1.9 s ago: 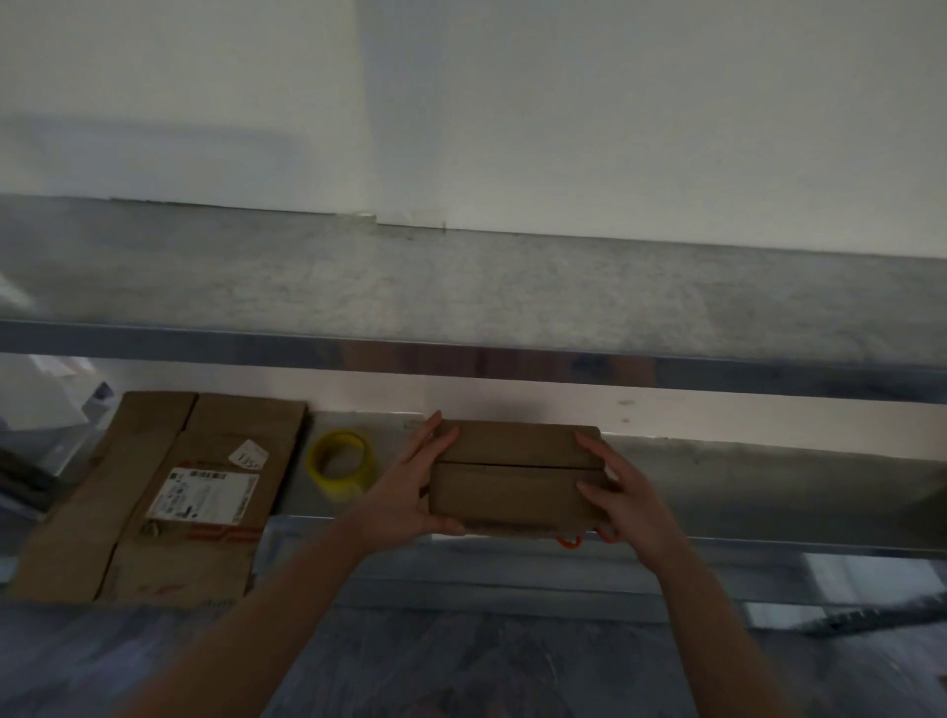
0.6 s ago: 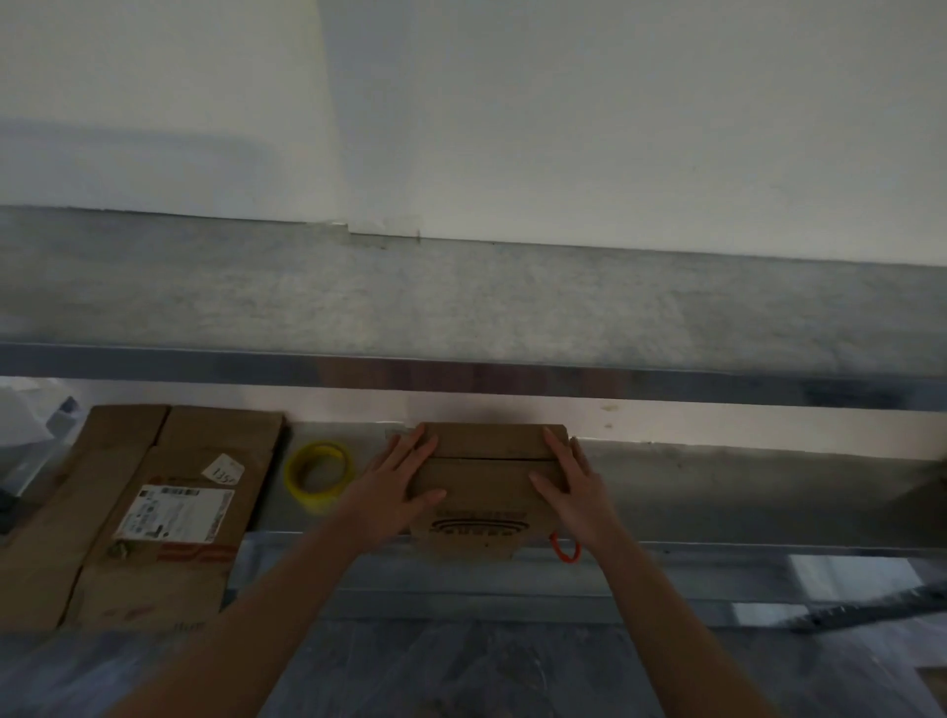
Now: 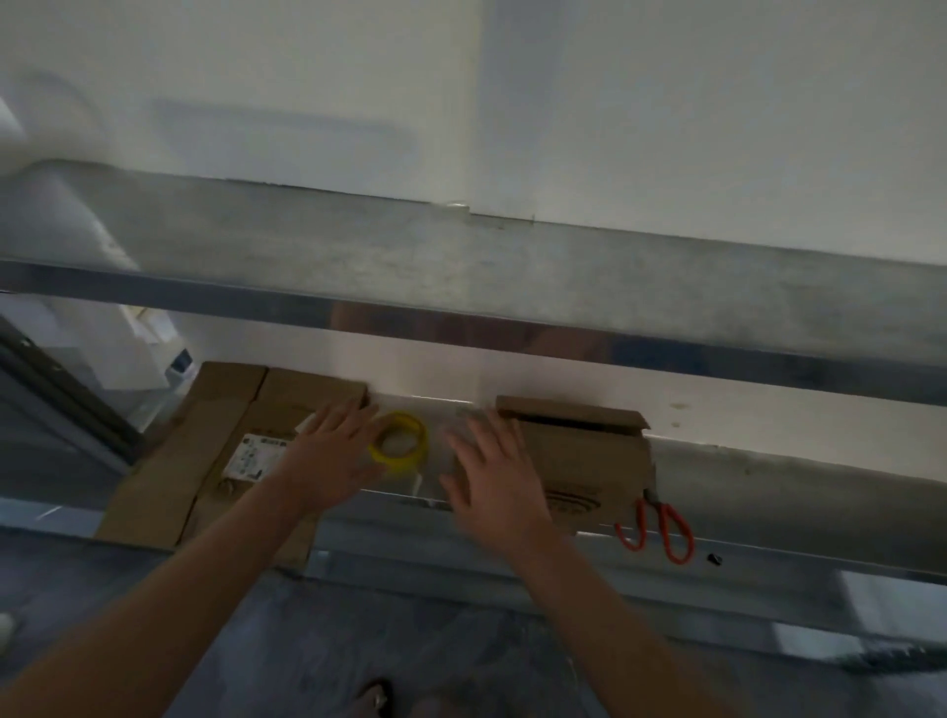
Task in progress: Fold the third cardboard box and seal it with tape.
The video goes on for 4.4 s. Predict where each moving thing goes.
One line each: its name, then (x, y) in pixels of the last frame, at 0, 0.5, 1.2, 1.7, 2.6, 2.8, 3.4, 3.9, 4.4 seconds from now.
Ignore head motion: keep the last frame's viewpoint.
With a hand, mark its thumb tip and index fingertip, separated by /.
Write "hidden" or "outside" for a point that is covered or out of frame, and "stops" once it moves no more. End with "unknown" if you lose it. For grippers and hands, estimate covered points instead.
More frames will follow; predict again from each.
yellow tape roll: (397, 441) (397, 441) (368, 439) (504, 425) (538, 409) (548, 397) (545, 408) (555, 392) (544, 411)
left hand: (388, 458)/(386, 416) (377, 477)/(391, 442) (368, 453)/(389, 427) (516, 427)/(522, 390) (556, 405)/(561, 373) (566, 389)/(556, 374) (567, 402)/(560, 379) (572, 370)/(567, 360) (566, 398)/(555, 383)
right hand: (444, 473)/(447, 423) (420, 493)/(443, 469) (433, 474)/(438, 473) (590, 439)/(581, 449) (627, 419)/(627, 421) (636, 409)/(635, 412) (635, 420)/(632, 419) (643, 398)/(642, 398) (638, 420)/(645, 418)

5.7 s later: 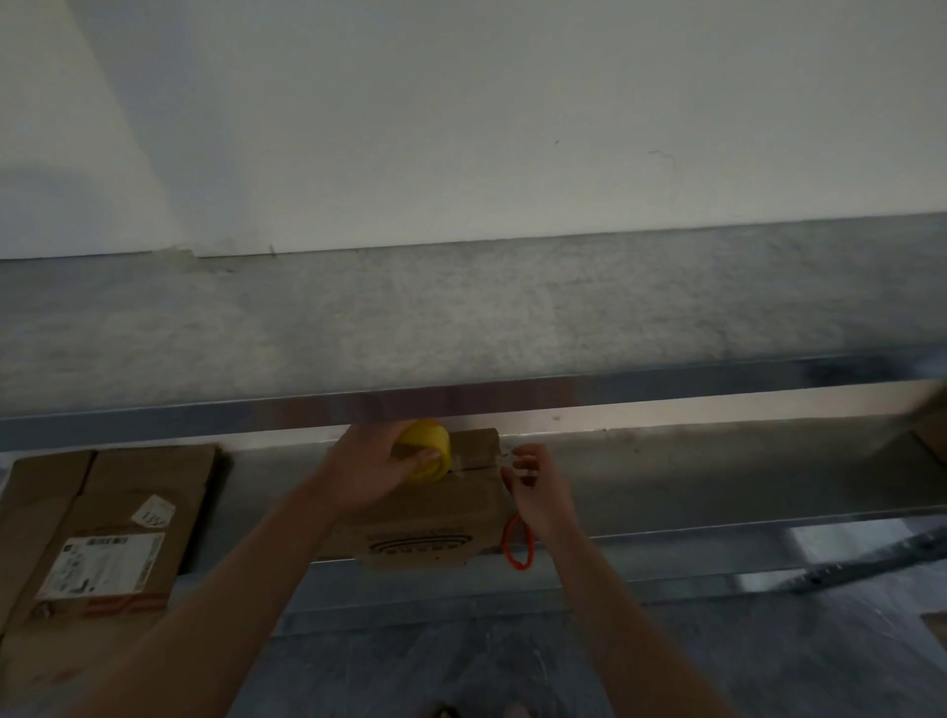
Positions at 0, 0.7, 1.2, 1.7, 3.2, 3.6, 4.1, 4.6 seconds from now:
small brown cardboard box: (432, 506) (427, 503) (416, 505) stops
yellow tape roll: (419, 452) (411, 452) (350, 452) (333, 462) (270, 511) (258, 497) (289, 517) (281, 526)
left hand: (435, 451)/(427, 419) (434, 454)/(422, 427) (375, 463)/(373, 425) (350, 471)/(350, 437) (298, 508)/(294, 481) (282, 491)/(285, 478) (308, 499)/(316, 491) (292, 524)/(289, 499)
right hand: (500, 466)/(511, 453) (462, 489)/(488, 427) (465, 500)/(485, 429) (461, 518)/(478, 429) (458, 506)/(475, 426) (462, 508)/(473, 430) stops

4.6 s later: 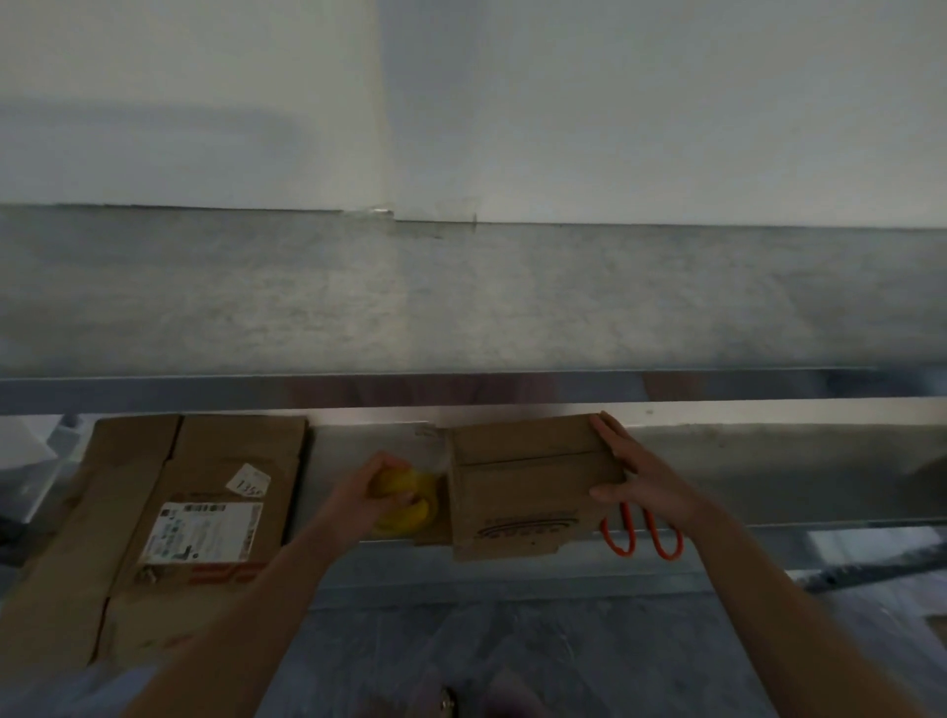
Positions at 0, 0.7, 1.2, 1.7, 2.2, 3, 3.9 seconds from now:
yellow tape roll: (402, 500) (414, 498) (416, 492) (405, 493) (383, 476) (388, 465) (386, 465)
red-handled scissors: (638, 523) (638, 523) (640, 493) (676, 525) (495, 629) (427, 537) (436, 539)
left hand: (412, 498)/(409, 473) (428, 505)/(419, 480) (431, 501)/(422, 474) (419, 498)/(413, 468) (405, 492)/(403, 460) (408, 482)/(411, 450) (406, 478)/(407, 453)
right hand: (588, 494)/(589, 418) (633, 539)/(635, 498) (638, 522)/(643, 494) (687, 546)/(685, 517) (485, 647)/(520, 641) (432, 543)/(433, 567) (436, 540)/(451, 560)

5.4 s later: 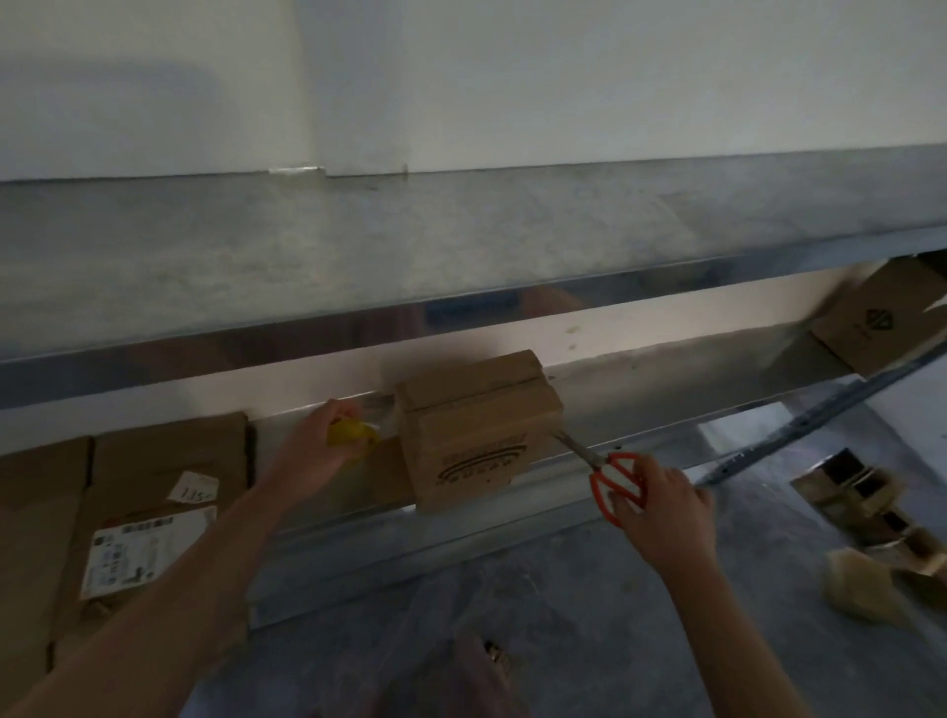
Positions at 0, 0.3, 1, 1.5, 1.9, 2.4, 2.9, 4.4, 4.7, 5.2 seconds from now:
yellow tape roll: (349, 435) (361, 439) (356, 438) (333, 438) (320, 443) (255, 447) (280, 452) (240, 478) (223, 473) (251, 476)
red-handled scissors: (607, 474) (578, 415) (556, 396) (572, 419) stops
left hand: (367, 445)/(363, 417) (376, 443)/(365, 420) (373, 436)/(365, 414) (358, 435)/(351, 409) (344, 439)/(345, 413) (288, 444)/(282, 419) (314, 455)/(307, 426) (270, 524)/(275, 483) (256, 510)/(274, 462) (279, 507)/(286, 475)
right hand: (615, 496)/(628, 476) (585, 420)/(606, 420) (563, 408)/(568, 381) (395, 427)/(411, 382) (381, 443)/(386, 396) (382, 440)/(376, 401) (370, 441)/(383, 391) (346, 506)/(337, 508) (338, 516)/(332, 521) (348, 522)/(350, 522)

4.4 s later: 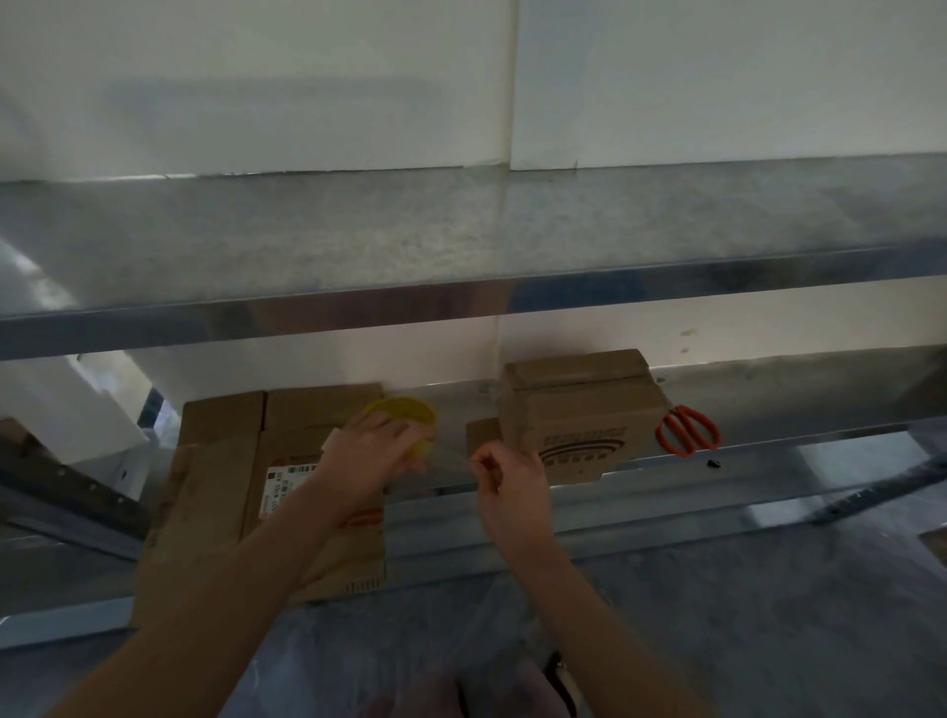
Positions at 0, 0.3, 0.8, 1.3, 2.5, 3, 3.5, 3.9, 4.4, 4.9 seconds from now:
small brown cardboard box: (582, 415) (582, 415) (582, 415) (582, 415) (578, 417) (576, 423) (587, 436) (585, 442) (566, 415) (564, 416)
left hand: (416, 474)/(423, 439) (400, 463)/(416, 425) (409, 469)/(415, 442) (412, 474)/(412, 437) (571, 411)/(516, 370) (565, 428)/(516, 384) (608, 483)/(528, 416) (583, 480)/(555, 433) (577, 467)/(548, 415) (576, 461)/(560, 402)
right hand: (482, 467)/(475, 468) (469, 478)/(464, 481) (465, 491)/(466, 492) (461, 501)/(479, 490) (631, 406)/(633, 371) (623, 402)/(632, 360) (608, 450)/(638, 401) (606, 431)/(612, 386) (582, 407)/(582, 359) (595, 413)/(594, 376)

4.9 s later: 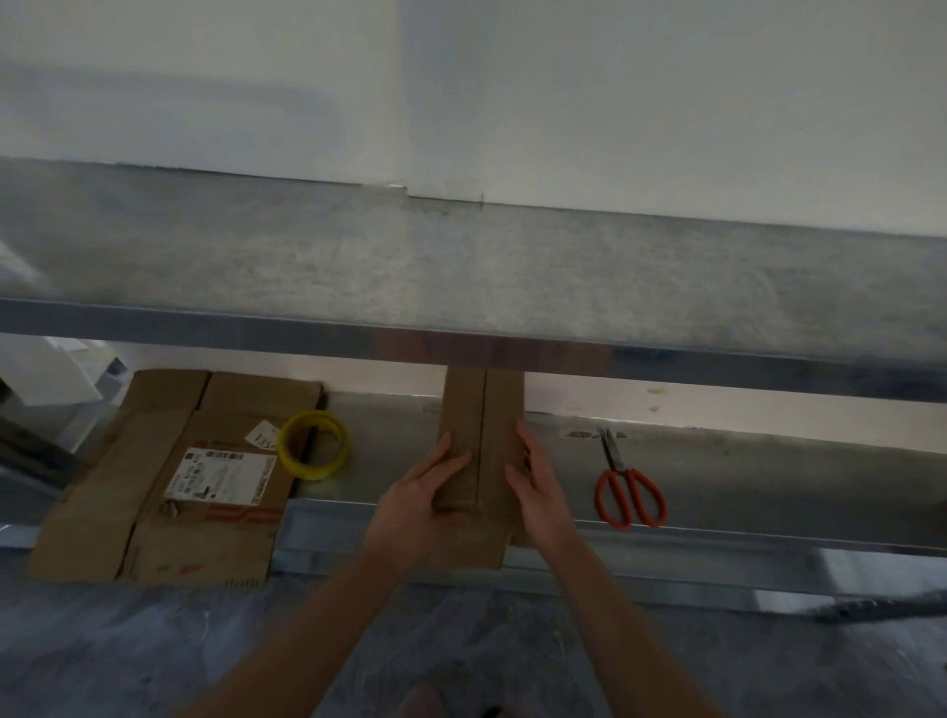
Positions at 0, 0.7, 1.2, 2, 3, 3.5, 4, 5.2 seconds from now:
yellow tape roll: (314, 444) (314, 444) (314, 444) (282, 458) (360, 511) (397, 508) (401, 501) (359, 496)
left hand: (469, 512)/(466, 445) (372, 496)/(364, 422) (283, 475)/(304, 436) (261, 486)/(290, 456) (386, 506)/(391, 474) (414, 503)/(428, 471) (419, 495)/(429, 464) (393, 497)/(391, 487)
right hand: (508, 464)/(516, 424) (406, 518)/(436, 442) (322, 491)/(369, 462) (345, 500)/(361, 494) (537, 485)/(557, 464) (533, 488)/(539, 476) (483, 527)/(530, 463) (495, 493)/(505, 457)

